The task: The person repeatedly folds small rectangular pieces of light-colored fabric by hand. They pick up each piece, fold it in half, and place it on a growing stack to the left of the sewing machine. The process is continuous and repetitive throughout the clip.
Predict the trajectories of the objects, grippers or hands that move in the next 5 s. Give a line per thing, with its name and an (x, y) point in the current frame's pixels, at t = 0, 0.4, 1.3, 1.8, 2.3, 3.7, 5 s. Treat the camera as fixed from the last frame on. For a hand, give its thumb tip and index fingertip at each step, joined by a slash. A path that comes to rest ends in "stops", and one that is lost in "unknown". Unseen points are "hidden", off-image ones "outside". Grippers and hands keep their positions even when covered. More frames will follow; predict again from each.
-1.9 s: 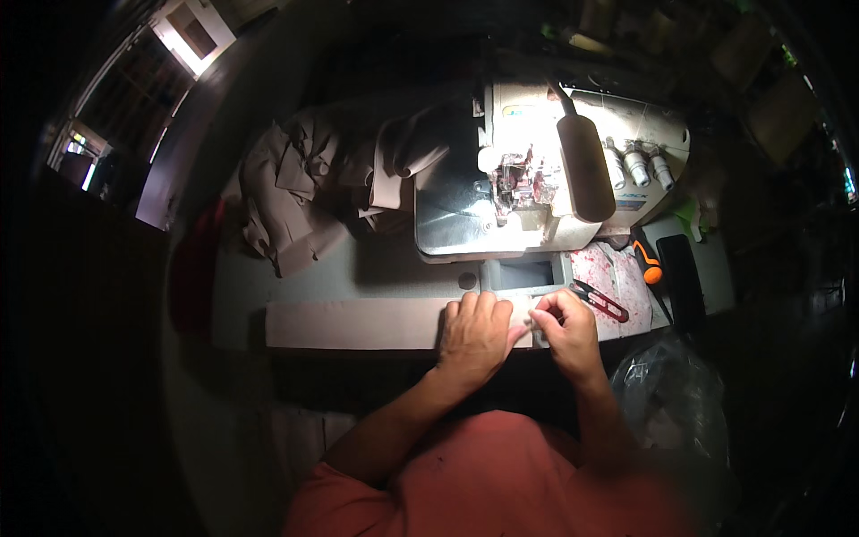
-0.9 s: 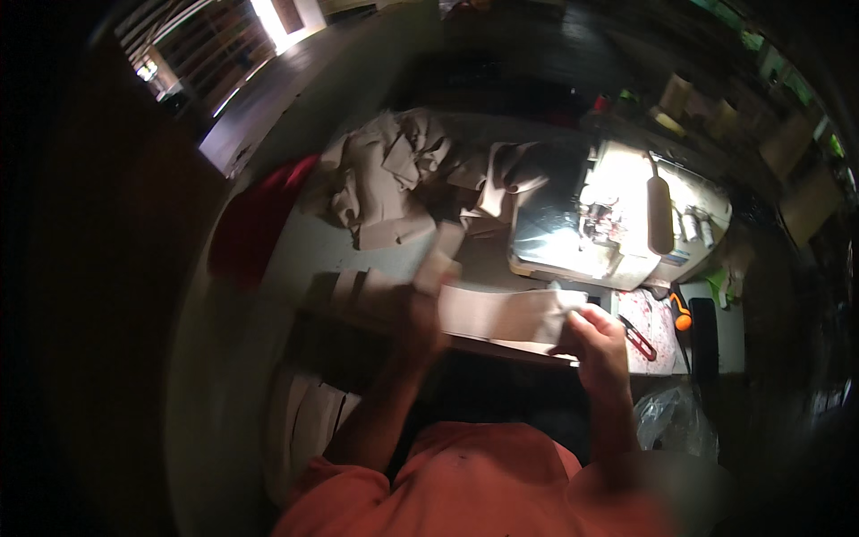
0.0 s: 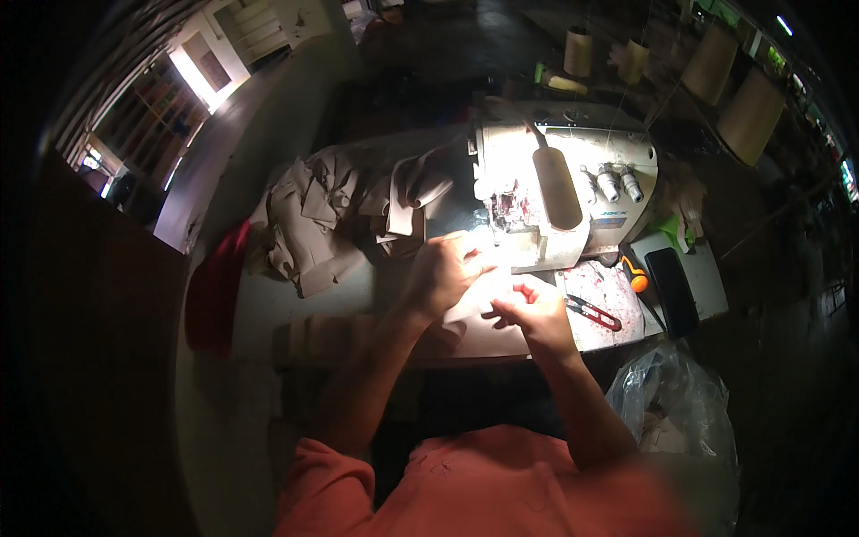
beige fabric strip: (472, 303) (483, 275) (425, 193) (400, 188) stops
beige fabric strip: (434, 317) (434, 317) (434, 317) (408, 335) (406, 338) (478, 345) (485, 275)
left hand: (490, 262)/(479, 257) (483, 254)/(484, 246) (438, 180)/(439, 171) (515, 331)/(507, 330) (495, 343)/(489, 340) (492, 329)/(494, 286) (479, 268)/(485, 256)
right hand: (497, 299)/(495, 291) (497, 293)/(495, 277) (536, 320)/(537, 312) (554, 322)/(554, 317) (514, 321)/(512, 322) (502, 345)/(495, 331) (497, 301)/(502, 284)

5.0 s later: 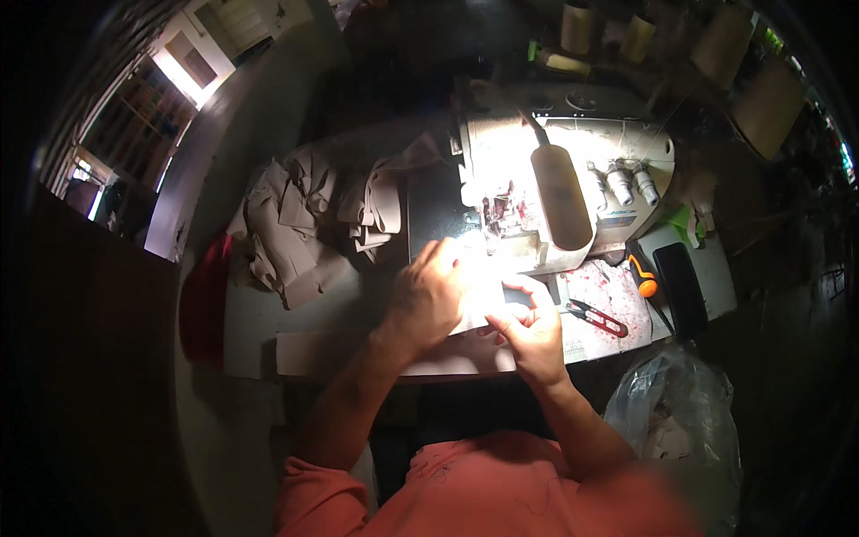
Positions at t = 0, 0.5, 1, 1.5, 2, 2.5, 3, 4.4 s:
beige fabric strip: (475, 289) (454, 250) (412, 198) (386, 190) stops
beige fabric strip: (423, 356) (423, 356) (423, 356) (393, 354) (393, 361) (483, 359) (471, 379) (462, 252)
left hand: (469, 277)/(475, 263) (466, 275)/(471, 257) (406, 183)/(402, 180) (504, 341)/(498, 342) (318, 355)/(346, 334) (498, 383)/(476, 329) (481, 340)/(485, 337) (458, 256)/(466, 241)
right hand: (491, 314)/(496, 293) (491, 288)/(484, 273) (547, 319)/(542, 311) (558, 334)/(551, 325) (536, 332)/(527, 330) (507, 347)/(489, 347) (496, 367)/(491, 357) (498, 290)/(489, 274)

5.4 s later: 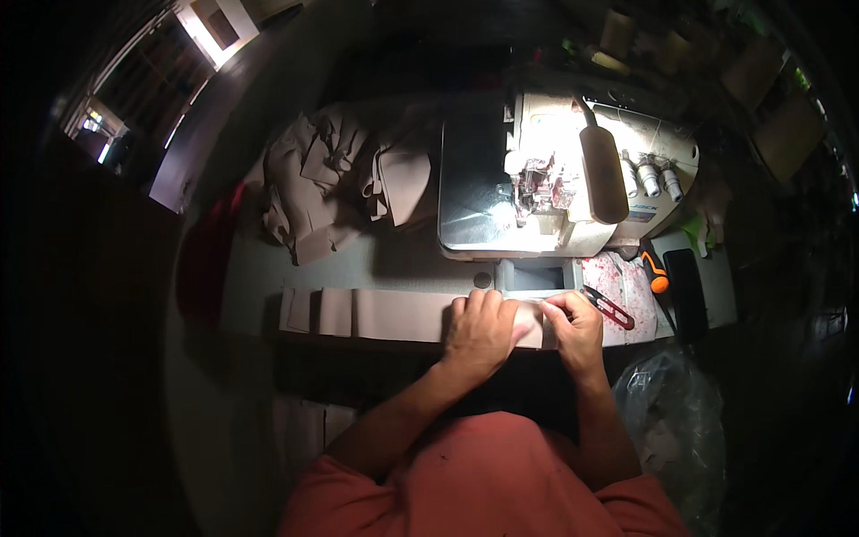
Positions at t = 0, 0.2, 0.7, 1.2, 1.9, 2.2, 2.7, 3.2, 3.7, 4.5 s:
beige fabric strip: (409, 315) (407, 313) (436, 315) (503, 316) (484, 323) (487, 273) (492, 247) (448, 224) (421, 177) (412, 181)
beige fabric strip: hidden hidden hidden (427, 314) (427, 314) (427, 314) (427, 314) (427, 314) (427, 314) (403, 315)
left hand: (515, 320)/(507, 314) (515, 312)/(509, 311) (339, 307)/(368, 284) (508, 342)/(494, 288) (500, 284)/(495, 282) (507, 240)/(505, 230) (501, 229)/(507, 217) (475, 196)/(484, 175) (408, 152)/(407, 136) (521, 313)/(514, 311)
right hand: (549, 306)/(552, 304) (571, 304)/(570, 303) (567, 311)/(558, 307) (521, 311)/(503, 315) (510, 324)/(510, 307) (510, 276)/(517, 259) (516, 260)/(509, 247) (562, 292)/(554, 281) (567, 313)/(560, 302) (573, 306)/(565, 297)

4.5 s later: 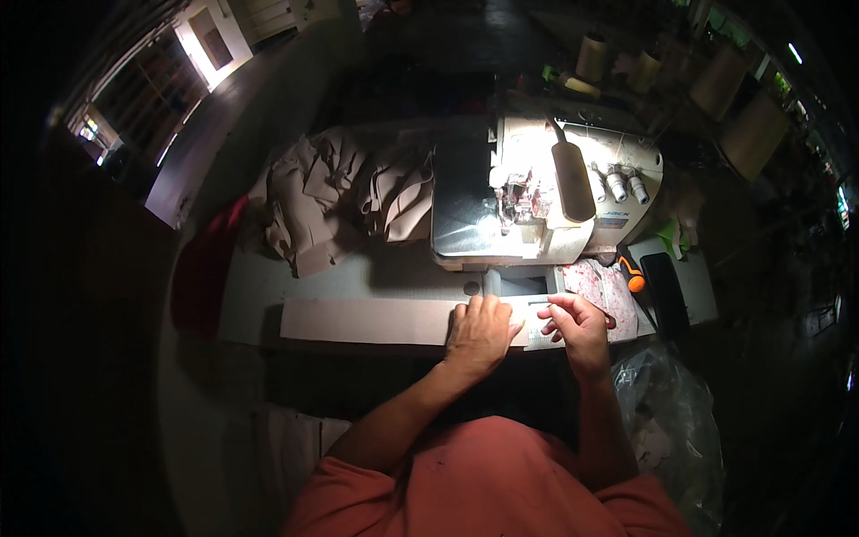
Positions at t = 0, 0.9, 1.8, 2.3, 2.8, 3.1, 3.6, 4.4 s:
beige fabric strip: (400, 321) (389, 317) (476, 319) (487, 266) (484, 228) (431, 213) (406, 198) (406, 198)
left hand: (509, 318)/(503, 316) (279, 304)/(291, 277) (489, 286)/(484, 287) (492, 255)/(494, 240) (482, 233)/(487, 221) (442, 183)/(446, 166) (503, 318)/(498, 320) (389, 327)/(387, 292)
right hand: (557, 308)/(550, 301) (539, 305)/(531, 304) (501, 321)/(493, 311) (505, 280)/(499, 269) (511, 274)/(502, 264) (564, 303)/(556, 293) (561, 315)/(553, 306) (495, 316)/(480, 327)

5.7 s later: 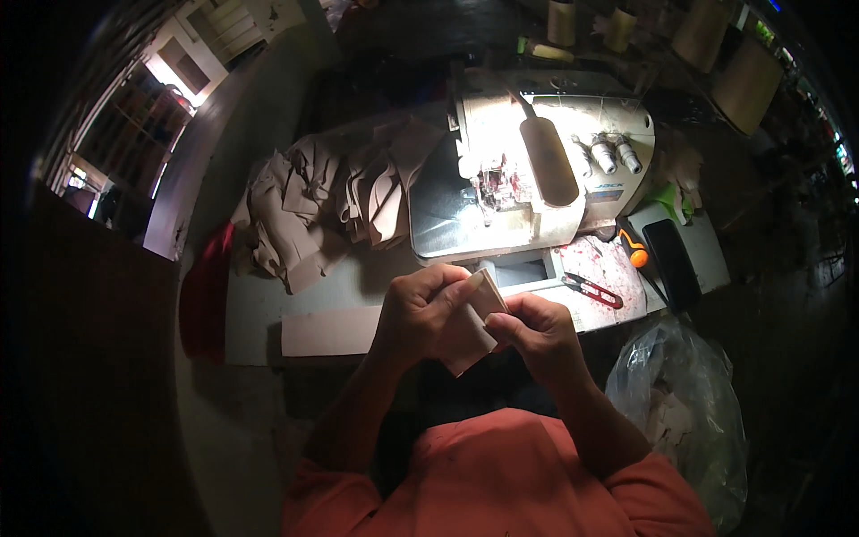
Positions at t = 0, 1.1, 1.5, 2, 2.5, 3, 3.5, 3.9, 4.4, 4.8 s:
beige fabric strip: (468, 329) (451, 235) (421, 212) (389, 199) stops
beige fabric strip: (356, 330) (356, 330) (356, 330) (426, 325) (408, 329) (384, 332) (465, 344) (464, 324) (476, 261) (466, 227)
left hand: (472, 282)/(471, 284) (466, 246)/(471, 229) (428, 179)/(415, 168) (503, 313)/(497, 312) (463, 367)/(479, 356) (269, 324)/(271, 294) (481, 327)/(480, 299) (472, 290)/(468, 289) (469, 253)/(475, 240) (468, 237)/(473, 228)
right hand: (493, 318)/(488, 317) (490, 259)/(481, 249) (563, 291)/(553, 282) (539, 332)/(530, 324) (480, 328)/(481, 320) (498, 321)/(485, 322) (480, 339)/(470, 330) (488, 327)/(485, 297) (492, 283)/(486, 269) (489, 264)/(479, 252)

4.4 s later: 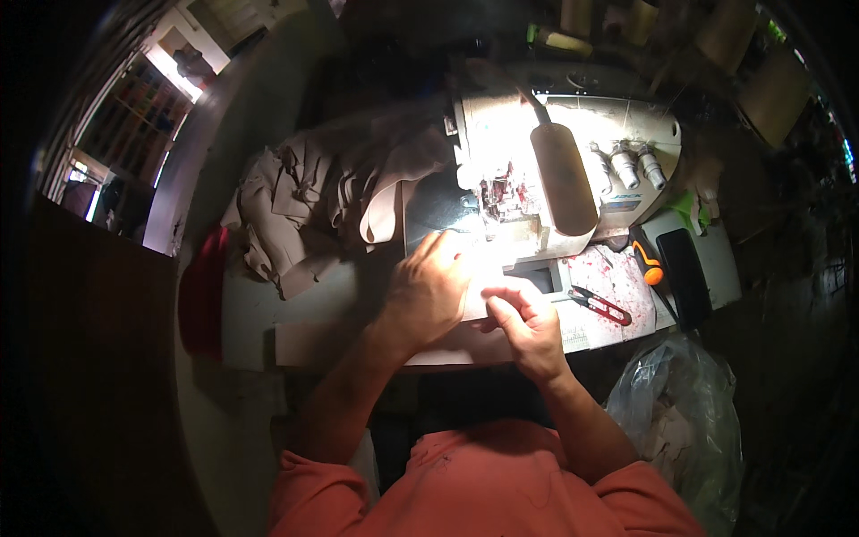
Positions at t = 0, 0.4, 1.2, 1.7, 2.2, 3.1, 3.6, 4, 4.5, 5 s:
beige fabric strip: (472, 282) (462, 243) (381, 201) (381, 201) (381, 201) (381, 201) (381, 201) (381, 201) (381, 201) hidden
beige fabric strip: (416, 349) (416, 349) (398, 342) (391, 341) (414, 331) (472, 357) (460, 338) (473, 287) (466, 262) (442, 243)
left hand: (466, 268)/(473, 254) (465, 251)/(471, 242) (511, 340)/(502, 332) (485, 374)/(486, 361) (395, 345)/(377, 311) (489, 346)/(484, 289) (465, 303)/(465, 301) (467, 267)/(475, 252) (467, 239)/(468, 226) (448, 223)/(447, 208)
right hand: (491, 301)/(485, 284) (488, 281)/(478, 266) (570, 323)/(559, 312) (507, 328)/(507, 328) (491, 322)/(475, 324) (491, 352)/(484, 340) (492, 340)/(488, 328) (493, 305)/(495, 284) (494, 275)/(486, 259) (545, 295)/(535, 283)

